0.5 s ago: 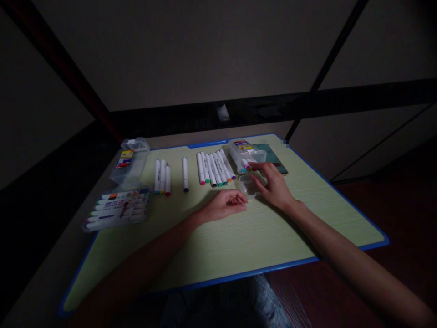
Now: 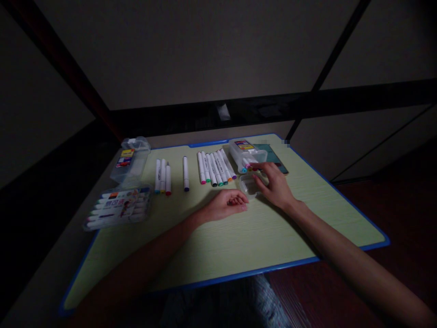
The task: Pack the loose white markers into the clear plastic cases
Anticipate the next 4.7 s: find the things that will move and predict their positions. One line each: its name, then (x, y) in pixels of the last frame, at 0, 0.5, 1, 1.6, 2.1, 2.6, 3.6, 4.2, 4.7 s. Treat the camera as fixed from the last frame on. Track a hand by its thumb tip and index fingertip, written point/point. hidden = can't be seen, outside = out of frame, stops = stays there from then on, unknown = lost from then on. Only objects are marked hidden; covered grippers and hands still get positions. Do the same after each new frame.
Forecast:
left hand: (250, 210)/(248, 205) (249, 210)/(248, 206) (249, 210)/(247, 206) (249, 210)/(244, 207) (248, 207)/(243, 204) (216, 173)/(216, 172) (203, 175)/(204, 176) (205, 175)/(203, 178) (205, 174)/(205, 174)
right hand: (255, 177)/(250, 169) (255, 178)/(248, 168) (255, 181)/(249, 175) (247, 198)/(255, 205) (246, 202)/(256, 209) (246, 201)/(257, 208) (245, 201)/(255, 207) stops

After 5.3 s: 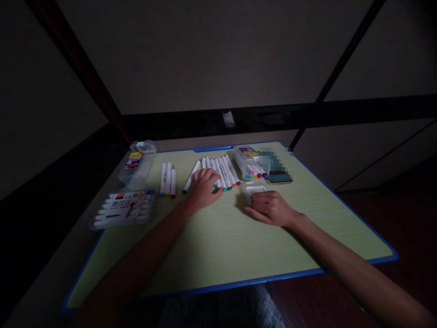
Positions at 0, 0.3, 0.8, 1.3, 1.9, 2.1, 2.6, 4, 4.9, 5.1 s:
left hand: (220, 188)/(221, 180) (220, 191)/(224, 183) (217, 187)/(219, 178) (212, 187)/(218, 178) (212, 188)/(218, 178) (213, 188)/(218, 179) (216, 185)/(217, 180) (213, 181)/(220, 182) stops

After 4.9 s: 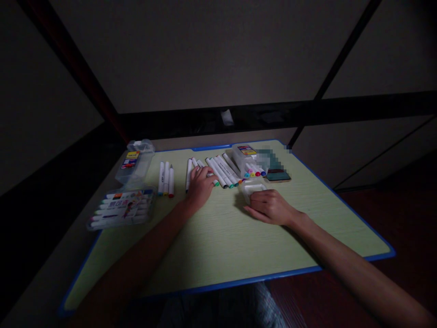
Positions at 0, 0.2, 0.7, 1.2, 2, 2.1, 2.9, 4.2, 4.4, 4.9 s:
white marker with bright green cap: (208, 172) (208, 172) (209, 173) (208, 173) (208, 174) (208, 174) (211, 177) (235, 190) (242, 197) (244, 200)
left hand: (212, 182)/(218, 180) (214, 181)/(220, 180) (216, 180)/(221, 179) (216, 180)/(221, 180) (216, 180)/(222, 180) (217, 181)/(222, 180) (218, 183)/(224, 181) (241, 209)/(249, 207) (248, 216)/(256, 215) (245, 205)/(248, 199)
right hand: (245, 208)/(254, 212) (246, 208)/(254, 213) (246, 204)/(255, 210) (244, 202)/(251, 202) (244, 204)/(249, 205) (244, 204)/(249, 205) (244, 204)/(249, 205) (244, 202)/(240, 193) stops

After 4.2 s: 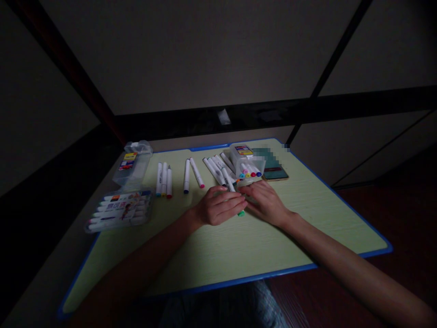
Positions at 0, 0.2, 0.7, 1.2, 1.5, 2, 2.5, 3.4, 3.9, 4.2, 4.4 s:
white marker with bright green cap: (232, 190) (239, 197) (242, 199) (245, 192) (249, 191) (251, 188) (274, 184) (268, 177) (264, 175) stops
left hand: (238, 208)/(246, 206) (245, 215)/(253, 215) (242, 204)/(245, 198) (237, 196)/(240, 194) (236, 197)/(244, 196) (239, 201)/(247, 196) (238, 202)/(248, 197) (237, 200)/(245, 198) stops
right hand: (241, 201)/(237, 193) (243, 204)/(233, 193) (243, 200)/(235, 194) (247, 197)/(239, 187) (245, 195)/(242, 186) (246, 194)/(244, 186) (265, 185)/(265, 180) (261, 179)/(262, 175) stops

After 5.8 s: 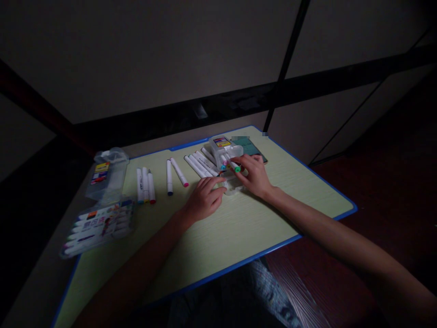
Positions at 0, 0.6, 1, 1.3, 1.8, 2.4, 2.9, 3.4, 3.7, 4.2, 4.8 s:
left hand: (220, 193)/(227, 192) (220, 193)/(227, 192) (221, 193)/(226, 192) (221, 192)/(227, 192) (221, 193)/(226, 192) (221, 193)/(226, 192) (221, 193)/(227, 192) (221, 194)/(227, 192) (221, 194)/(227, 192) (221, 194)/(227, 192) (211, 185)/(212, 168)

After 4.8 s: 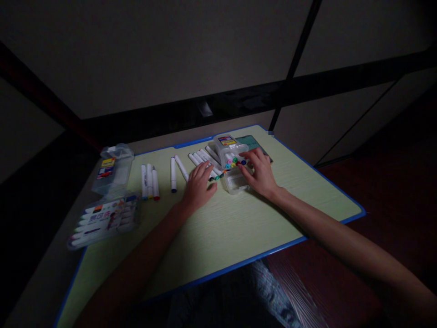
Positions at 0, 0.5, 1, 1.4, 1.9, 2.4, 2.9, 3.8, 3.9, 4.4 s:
white marker with black cap: (195, 162) (195, 162) (197, 165) (194, 170) (187, 173) stops
white marker with teal cap: (201, 161) (201, 166) (201, 168) (200, 170) (193, 173) stops
white marker with dark green cap: (208, 162) (207, 165) (206, 167) (206, 168) (198, 171) stops
white marker with orange cap: (212, 161) (211, 164) (210, 165) (210, 167) (203, 170) stops
white marker with purple cap: (214, 156) (214, 156) (216, 160) (214, 164) (207, 168) stops
left hand: (214, 183)/(216, 166) (209, 164)/(213, 158) (216, 160)/(216, 156) (213, 165)/(214, 160) (204, 170)/(206, 164) (202, 166)/(204, 168) (203, 173)/(205, 174) (201, 179)/(208, 177) stops
right hand: (241, 165)/(238, 157) (239, 166)/(238, 160) (239, 166)/(238, 160) (240, 166)/(239, 161) (239, 167)/(239, 162) (240, 167)/(238, 164) (251, 157)/(256, 168) (248, 160)/(253, 170) stops

